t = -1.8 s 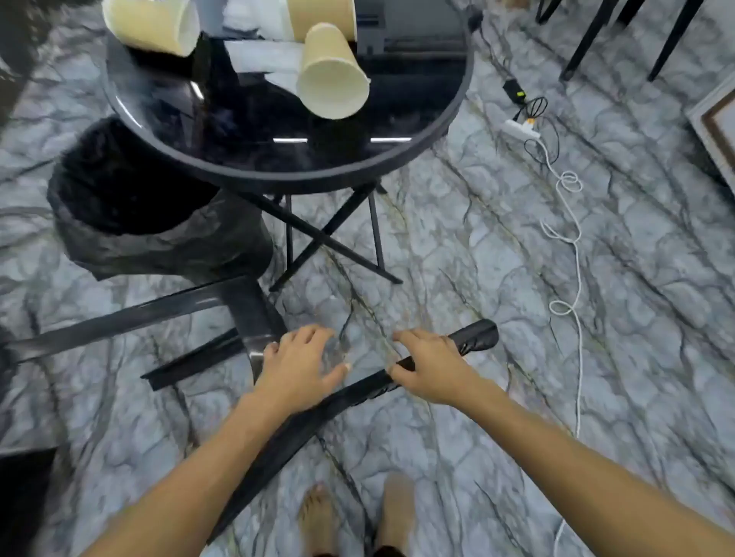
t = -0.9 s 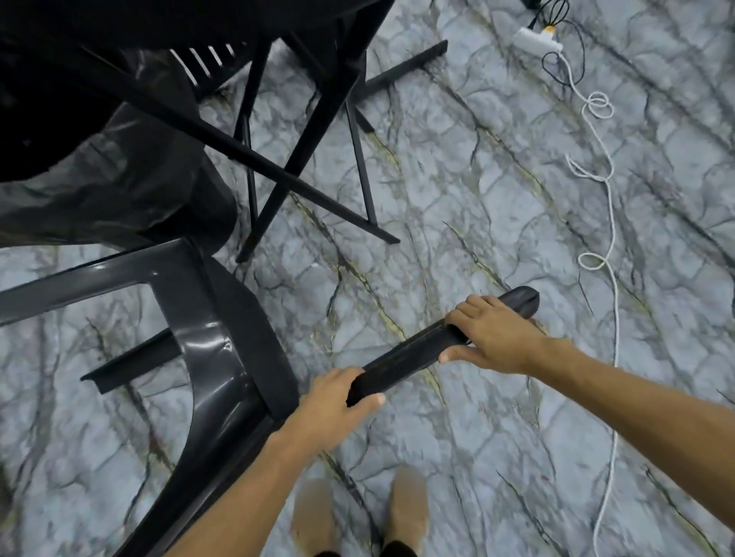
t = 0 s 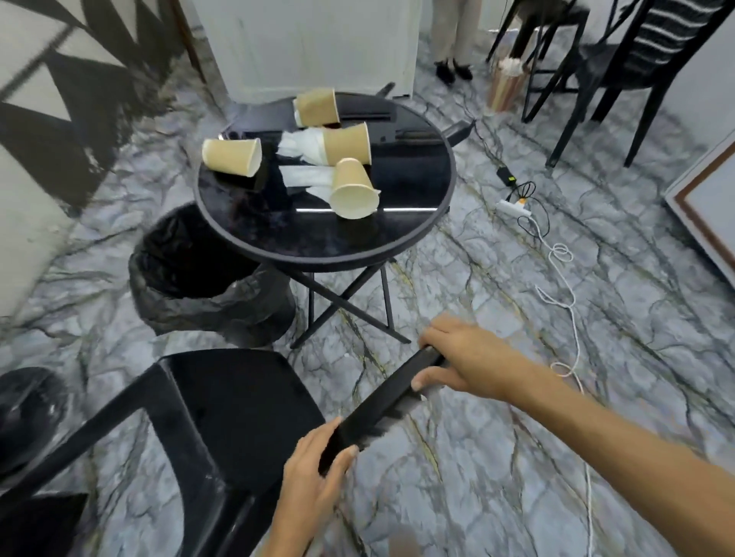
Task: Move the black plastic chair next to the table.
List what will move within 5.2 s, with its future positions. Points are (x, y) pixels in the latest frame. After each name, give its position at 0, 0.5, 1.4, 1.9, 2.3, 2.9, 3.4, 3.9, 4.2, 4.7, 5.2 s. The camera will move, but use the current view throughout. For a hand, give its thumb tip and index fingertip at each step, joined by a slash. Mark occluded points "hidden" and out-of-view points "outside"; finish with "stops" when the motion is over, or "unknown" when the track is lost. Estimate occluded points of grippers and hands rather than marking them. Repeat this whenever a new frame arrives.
black plastic chair: (247, 448) (172, 470) (141, 556) outside outside (150, 552) (204, 515) (297, 434) (324, 405) (319, 388) (320, 387)
left hand: (356, 445)/(347, 417) (232, 499)/(217, 461) outside unknown
right hand: (412, 382)/(428, 350) (183, 473)/(207, 410) outside outside outside outside outside outside outside/(435, 533) outside/(401, 519) outside

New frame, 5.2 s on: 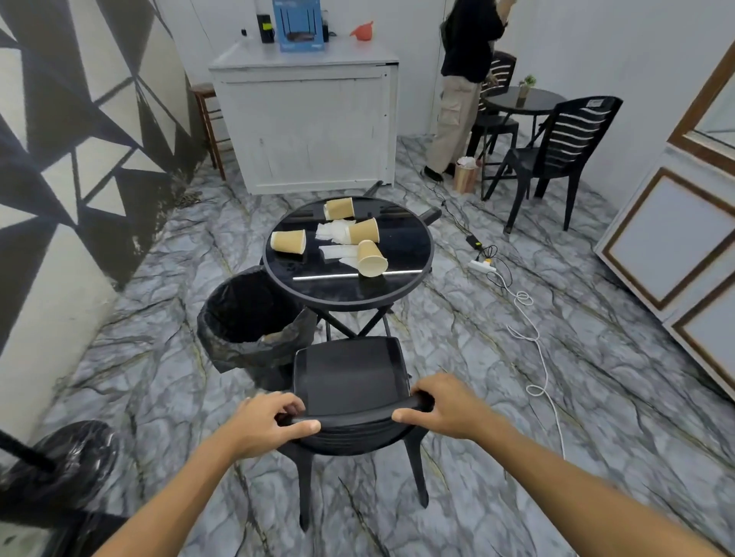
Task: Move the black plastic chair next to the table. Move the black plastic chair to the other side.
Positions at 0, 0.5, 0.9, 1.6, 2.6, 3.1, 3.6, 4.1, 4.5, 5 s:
black plastic chair: (351, 400) (329, 250) stops
left hand: (318, 422)/(304, 419) (442, 353)/(411, 344) (546, 281)/(508, 266) (531, 170)/(504, 165) (485, 122)/(467, 123) (446, 110)/(428, 115) (421, 94)/(403, 105) (401, 88)/(386, 93) (373, 80)/(356, 91) (334, 76)/(316, 90)
right hand: (394, 411)/(429, 408) (475, 353)/(478, 335) (561, 278)/(562, 266) (547, 171)/(552, 160) (501, 119)/(498, 114) (457, 105)/(454, 102) (430, 96)/(426, 94) (409, 81)/(402, 80) (375, 79)/(367, 78) (332, 76)/(321, 79)

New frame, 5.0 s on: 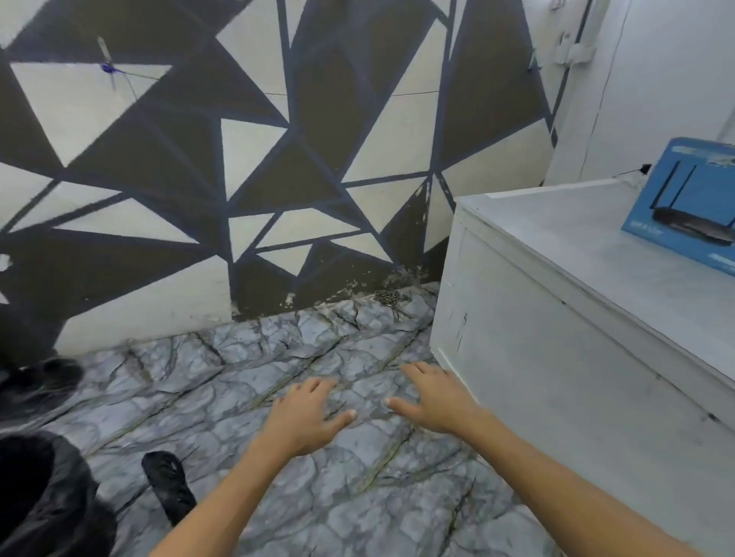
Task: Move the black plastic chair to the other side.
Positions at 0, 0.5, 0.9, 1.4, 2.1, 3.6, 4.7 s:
black plastic chair: (170, 488) (170, 488) (170, 488) (170, 488) (170, 488) outside (225, 532)
left hand: (358, 407)/(337, 379) (333, 354)/(304, 346) (283, 363)/(248, 363) (185, 393)/(150, 407) (165, 500)/(150, 541) (184, 499)/(179, 512) (236, 523)/(245, 523)
right hand: (384, 395)/(403, 364) (363, 327)/(363, 308) (308, 333)/(300, 315) (200, 365)/(191, 351) (162, 488)/(149, 490) (162, 455)/(153, 448) (232, 467)/(216, 484)

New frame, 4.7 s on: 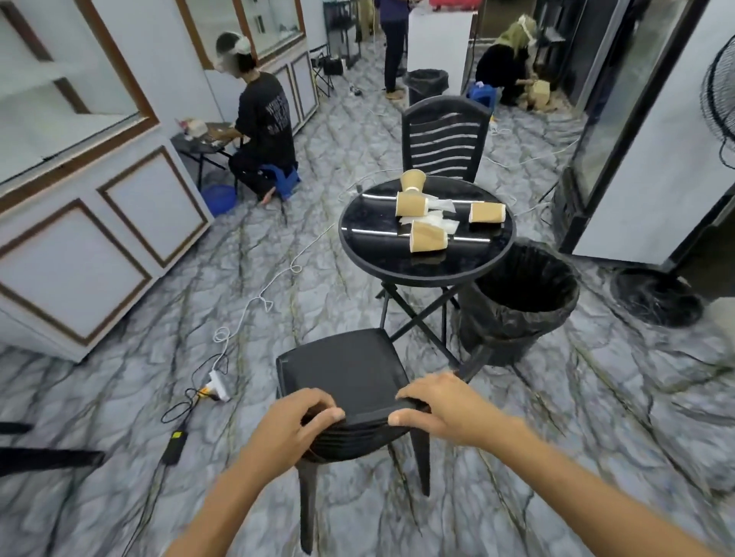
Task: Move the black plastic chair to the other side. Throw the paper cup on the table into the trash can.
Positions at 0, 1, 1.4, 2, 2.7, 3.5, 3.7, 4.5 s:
black plastic chair: (348, 402) (305, 415) (325, 408) (406, 373) (465, 279) stops
left hand: (339, 408)/(338, 417) (235, 473)/(239, 465) (259, 458)/(258, 435) (355, 376)/(339, 372) (391, 356)/(382, 351) (722, 283)/(640, 268) (708, 265)/(643, 252) (640, 175)/(588, 186)
right hand: (387, 414)/(400, 404) (355, 425)/(380, 408) (375, 421)/(408, 408) (458, 390)/(491, 393) (486, 372)/(505, 347) outside outside (657, 177)/(647, 174)

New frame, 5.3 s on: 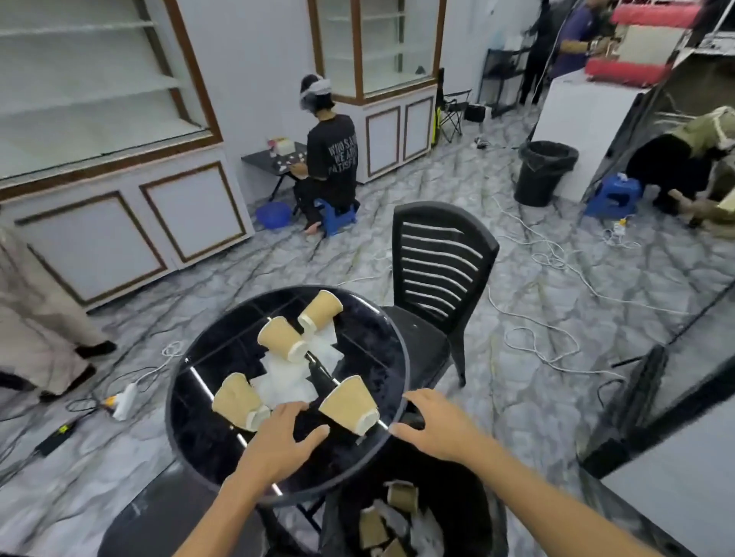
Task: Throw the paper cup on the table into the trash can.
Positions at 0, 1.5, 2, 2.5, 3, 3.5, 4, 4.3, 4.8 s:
tan paper cup: (350, 405) (340, 397) (447, 431) (441, 505) (407, 510) (429, 520) stops
tan paper cup: (240, 402) (262, 409) (391, 445) (397, 517) (378, 521) stops
left hand: (326, 425)/(308, 403) (293, 414)/(274, 377) (425, 463)/(416, 413) (433, 523)/(417, 480) (398, 536)/(386, 501) (398, 516)/(385, 495) (430, 477)/(411, 454) (425, 431)/(404, 409) (337, 377)/(318, 362)
right hand: (391, 423)/(404, 389) (332, 419)/(341, 369) (437, 451)/(456, 401) (432, 526)/(452, 484) (402, 525)/(417, 497) (415, 511)/(425, 492) (435, 460)/(445, 431) (425, 412)/(431, 383) (356, 359)/(368, 331)

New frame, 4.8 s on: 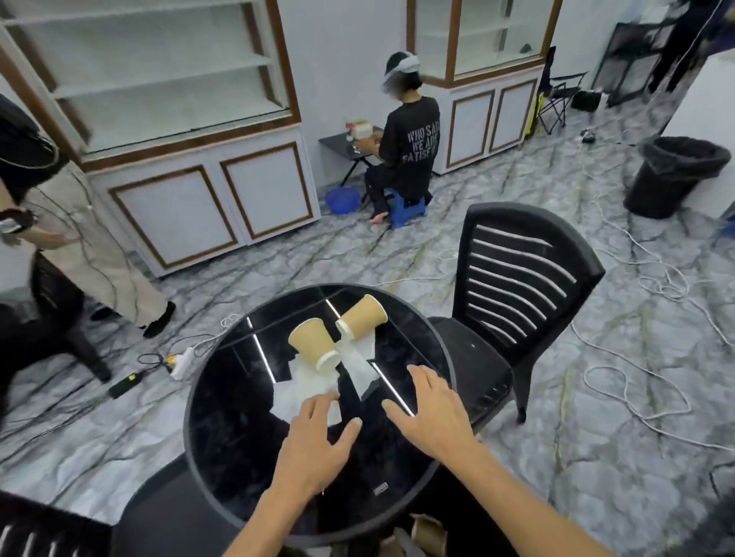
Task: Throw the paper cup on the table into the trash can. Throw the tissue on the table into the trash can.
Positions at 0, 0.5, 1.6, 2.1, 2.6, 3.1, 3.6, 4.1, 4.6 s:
tan paper cup: (362, 317) (361, 316) (371, 317) (454, 410) (514, 542) outside outside stops
tan paper cup: (315, 343) (316, 338) (319, 331) (376, 420) (460, 552) outside (426, 545) stops
left hand: (358, 418)/(341, 391) (329, 339)/(315, 317) (335, 341)/(317, 306) unknown
right hand: (386, 399)/(409, 362) (342, 324)/(371, 318) (352, 323)/(386, 300) (442, 430)/(479, 396) outside/(545, 517) outside/(474, 553) outside outside/(479, 556) (459, 515)/(472, 475)

